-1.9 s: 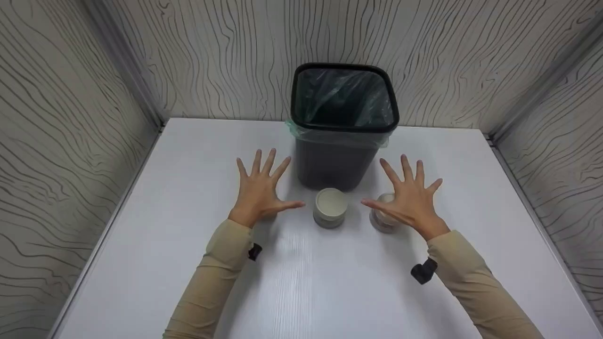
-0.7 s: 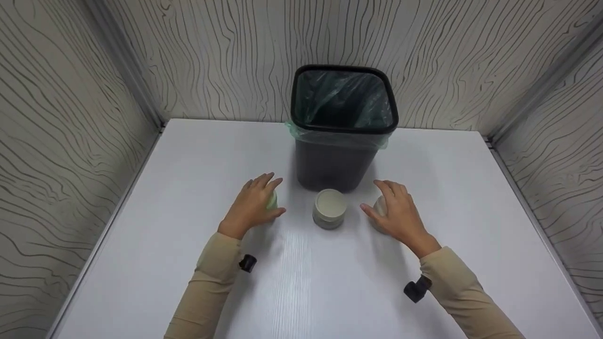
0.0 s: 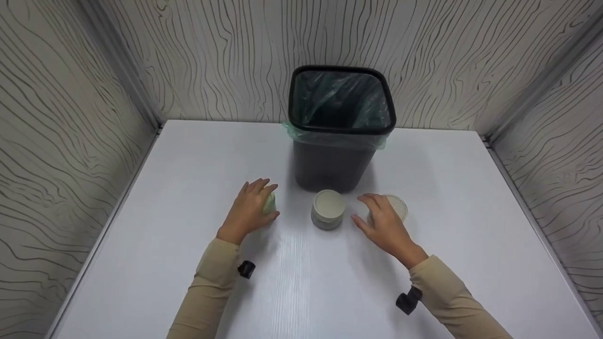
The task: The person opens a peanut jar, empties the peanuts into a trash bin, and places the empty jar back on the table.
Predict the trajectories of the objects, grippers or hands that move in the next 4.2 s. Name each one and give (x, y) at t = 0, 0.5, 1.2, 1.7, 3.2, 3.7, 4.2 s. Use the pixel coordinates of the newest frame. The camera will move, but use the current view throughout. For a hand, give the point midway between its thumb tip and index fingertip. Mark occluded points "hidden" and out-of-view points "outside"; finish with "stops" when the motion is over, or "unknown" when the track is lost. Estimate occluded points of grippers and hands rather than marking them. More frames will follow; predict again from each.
right hand: (361, 216) (352, 225) (345, 234) (339, 239) (329, 249) stops

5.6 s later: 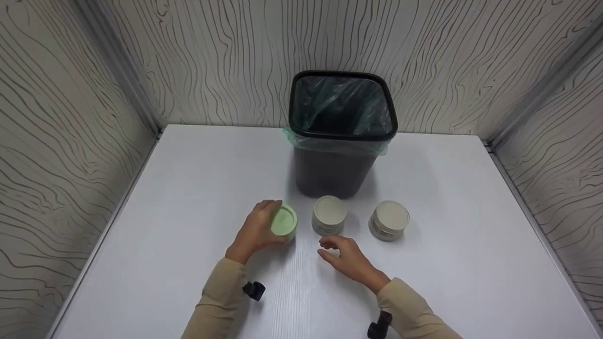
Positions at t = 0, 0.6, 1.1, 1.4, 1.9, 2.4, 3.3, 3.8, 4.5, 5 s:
light green jar lid: (282, 220) (286, 219) (290, 218) (293, 217) (297, 217) (299, 217) (307, 217) (313, 220) (319, 215) (322, 213)
clear peanut jar: (285, 236) (289, 235) (293, 235) (296, 234) (300, 234) (303, 234) (312, 235) (320, 238) (324, 233) (327, 231)
left hand: (291, 228) (296, 228) (301, 226) (304, 226) (308, 227) (310, 227) (319, 227) (326, 230) (331, 225) (333, 221)
right hand: (325, 255) (326, 252) (327, 247) (326, 245) (325, 241) (322, 239) (321, 237) (321, 238) (325, 231) (329, 226)

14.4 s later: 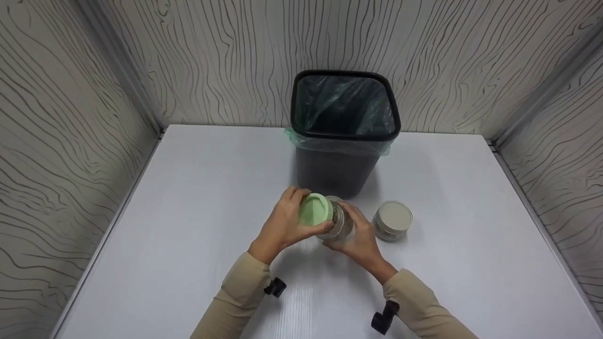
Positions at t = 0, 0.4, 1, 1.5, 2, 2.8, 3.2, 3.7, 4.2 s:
light green jar lid: (315, 210) (313, 208) (303, 208) (297, 208) (290, 208) (281, 206) (278, 204) (272, 204) (264, 204)
clear peanut jar: (335, 225) (335, 224) (335, 226) (339, 223) (340, 223) (344, 222) stops
left hand: (328, 217) (327, 215) (316, 213) (311, 212) (303, 213) (294, 210) (289, 210) (283, 208) (274, 209)
right hand: (338, 230) (338, 232) (341, 233) (345, 232) (347, 231) (350, 231) (352, 231) stops

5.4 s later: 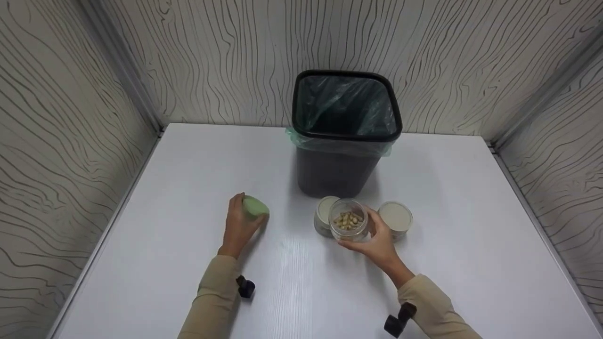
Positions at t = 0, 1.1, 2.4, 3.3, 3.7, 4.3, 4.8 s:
left hand: (263, 212) (262, 220) (269, 214) (285, 197) (288, 191) (293, 175) (297, 162)

